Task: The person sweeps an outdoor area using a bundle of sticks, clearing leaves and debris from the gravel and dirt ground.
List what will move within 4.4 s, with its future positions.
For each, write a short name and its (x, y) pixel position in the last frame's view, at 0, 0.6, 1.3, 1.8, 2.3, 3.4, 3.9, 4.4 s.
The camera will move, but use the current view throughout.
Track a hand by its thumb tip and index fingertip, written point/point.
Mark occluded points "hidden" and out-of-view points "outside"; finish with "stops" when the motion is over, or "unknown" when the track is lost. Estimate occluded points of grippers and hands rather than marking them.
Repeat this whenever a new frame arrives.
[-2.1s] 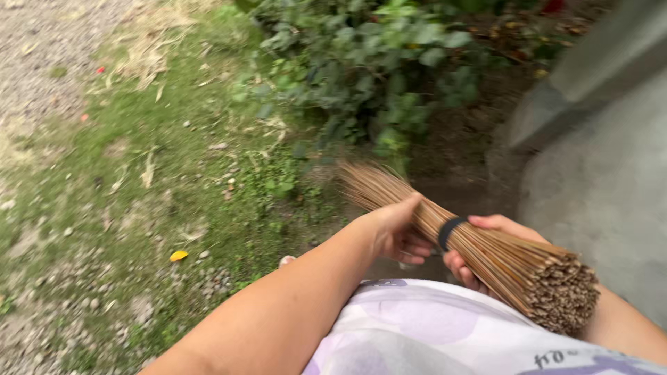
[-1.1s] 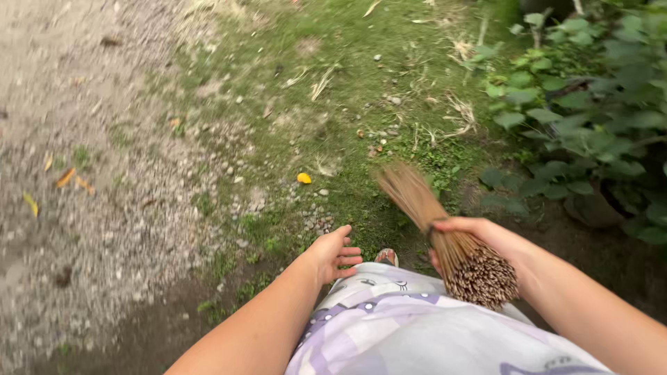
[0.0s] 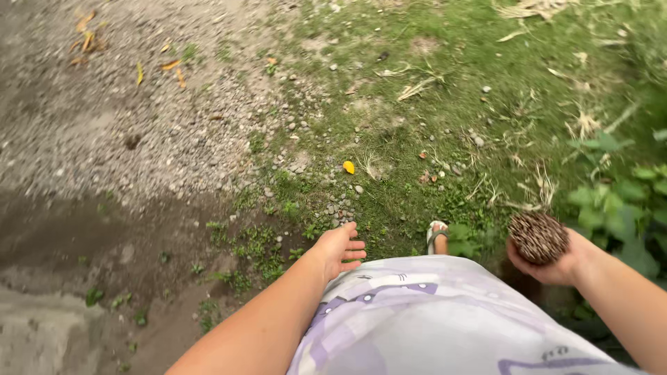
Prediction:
stick broom with black band: (536, 240) (496, 172) (515, 121) (482, 133) (402, 187) (393, 122) (334, 155) (377, 62)
oval bright yellow leaf: (349, 167) (349, 167) (349, 167) (349, 167) (349, 167) (399, 94) (425, 43) (425, 43)
left hand: (353, 227)/(358, 235) (410, 214)/(411, 225) (403, 202)/(405, 212) (385, 201)/(388, 209) (359, 212)/(366, 221) (289, 226)/(299, 235) (292, 192)/(302, 201) (317, 132)/(325, 142)
right hand: (533, 227)/(523, 223) (493, 162)/(487, 195) (514, 118)/(504, 132) (486, 115)/(479, 132) (397, 170)/(398, 185) (383, 121)/(382, 129) (336, 138)/(337, 152) (367, 59)/(362, 71)

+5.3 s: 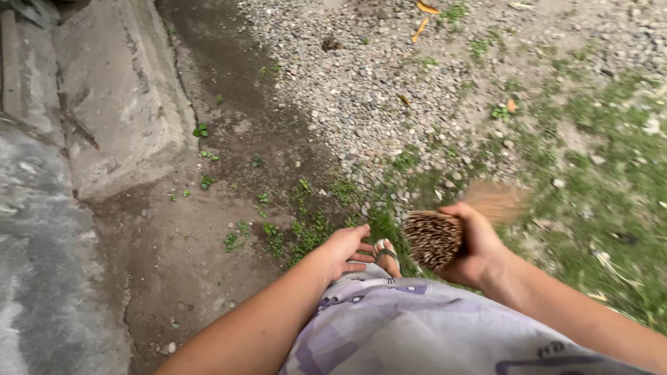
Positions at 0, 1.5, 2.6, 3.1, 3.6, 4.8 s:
stick broom with black band: (450, 226) (428, 141) (482, 147) (574, 165) (500, 134) (423, 56)
left hand: (366, 227)/(372, 237) (338, 184)/(347, 195) (374, 167)/(378, 181) (440, 150)/(438, 165) (468, 133)/(466, 149) (335, 69)/(343, 90)
right hand: (442, 210)/(425, 216) (448, 133)/(427, 140) (469, 133)/(454, 139) (597, 154)/(578, 156) (520, 123)/(500, 135) (450, 49)/(436, 50)

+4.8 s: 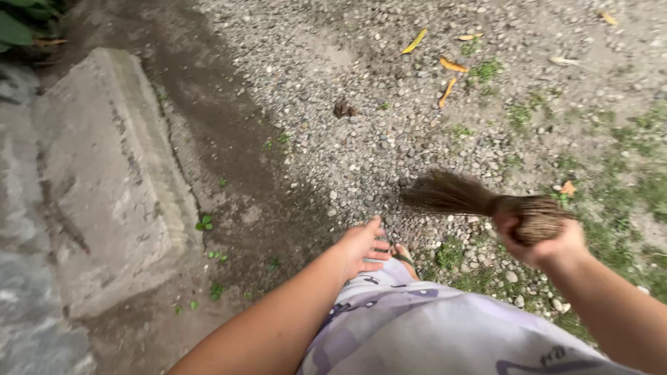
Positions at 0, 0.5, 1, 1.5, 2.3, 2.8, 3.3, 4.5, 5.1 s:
stick broom with black band: (495, 206) (495, 249) (522, 213) (416, 169) (465, 87) (617, 12) (422, 4) outside outside
long narrow yellow leaf: (415, 42) (415, 42) (415, 42) (415, 42) (415, 42) (415, 42) (415, 42) outside outside
left hand: (377, 218)/(386, 233) (402, 206)/(406, 221) (388, 210)/(393, 223) (375, 187)/(380, 200) (442, 101)/(443, 120) (426, 72)/(429, 90) (394, 29)/(399, 52) (356, 10)/(363, 32) outside/(359, 10)
right hand: (537, 206)/(514, 201) (525, 241)/(490, 252) (526, 184)/(510, 200) (422, 155)/(419, 169) (479, 66)/(470, 92) outside outside/(424, 6) outside outside

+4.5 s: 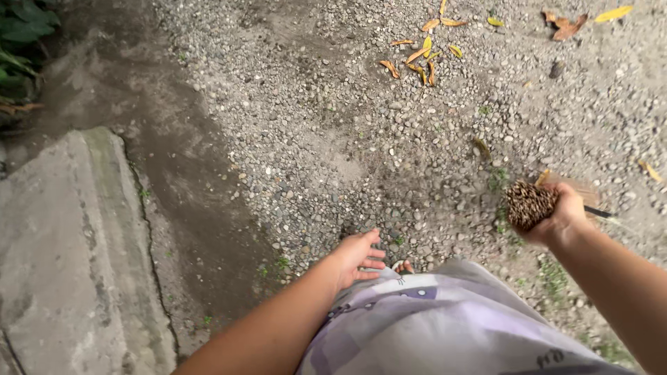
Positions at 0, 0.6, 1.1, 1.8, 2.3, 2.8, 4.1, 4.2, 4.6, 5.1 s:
stick broom with black band: (537, 202) (396, 179) (565, 118) (511, 89) (373, 47) (403, 55) outside outside outside outside
long narrow yellow leaf: (480, 148) (496, 137) (530, 111) (529, 130) (529, 139) stops
left hand: (376, 231)/(381, 243) (371, 206)/(377, 215) (410, 148)/(413, 161) (398, 128)/(405, 142) (336, 86)/(347, 101) (318, 70)/(326, 90) (382, 18)/(385, 37) (381, 16)/(383, 33) (370, 18)/(373, 36) (327, 29)/(333, 47)
right hand: (549, 186)/(535, 184) (408, 163)/(397, 177) (565, 98)/(541, 105) (555, 73)/(525, 78) (371, 29)/(364, 39) (422, 42)/(414, 53) outside outside outside outside

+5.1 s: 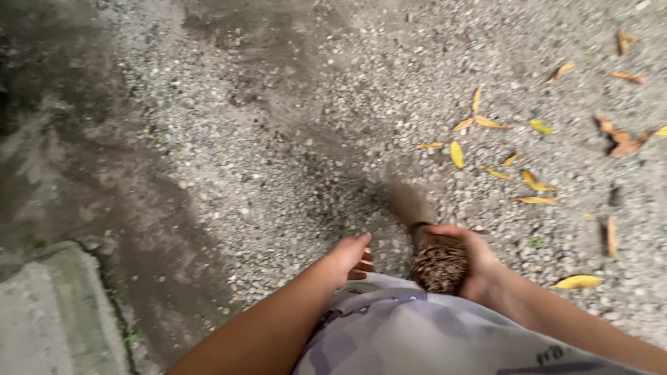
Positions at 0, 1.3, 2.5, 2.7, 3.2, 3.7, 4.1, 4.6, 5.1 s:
stick broom with black band: (427, 240) (466, 159) (621, 110) (546, 74) (543, 109) (503, 130) (474, 71) (511, 74) (537, 28)
left hand: (366, 234)/(371, 247) (389, 180)/(387, 194) (457, 98)/(453, 129) (456, 72)/(451, 102) (453, 57)/(443, 85) (449, 64)/(440, 91) (418, 67)/(413, 89) (401, 67)/(397, 87) (450, 67)/(443, 86)
right hand: (433, 228)/(423, 241) (498, 150)/(484, 155) (625, 97)/(604, 100) (567, 63)/(542, 75) (540, 103)/(527, 108) (529, 125)/(503, 139) (490, 61)/(474, 75) (543, 70)/(519, 78) (564, 18)/(538, 38)

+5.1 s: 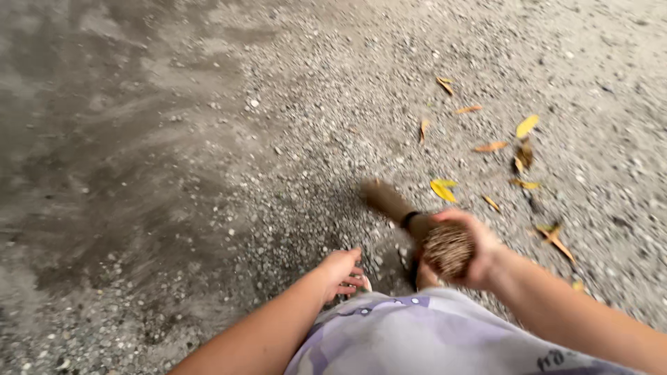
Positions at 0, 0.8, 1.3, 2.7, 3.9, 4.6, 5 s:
stick broom with black band: (422, 227) (534, 157) (561, 170) (383, 91) (405, 39) (432, 1) (311, 12)
left hand: (358, 251)/(362, 261) (424, 193)/(419, 203) (409, 186)/(406, 198) (311, 143)/(317, 159) (381, 73)/(383, 91) (351, 71)/(355, 89) (299, 12)/(309, 40)
right hand: (439, 215)/(427, 231) (546, 142)/(526, 158) (589, 164)/(571, 174) (373, 73)/(365, 80) (414, 27)/(405, 46) outside outside

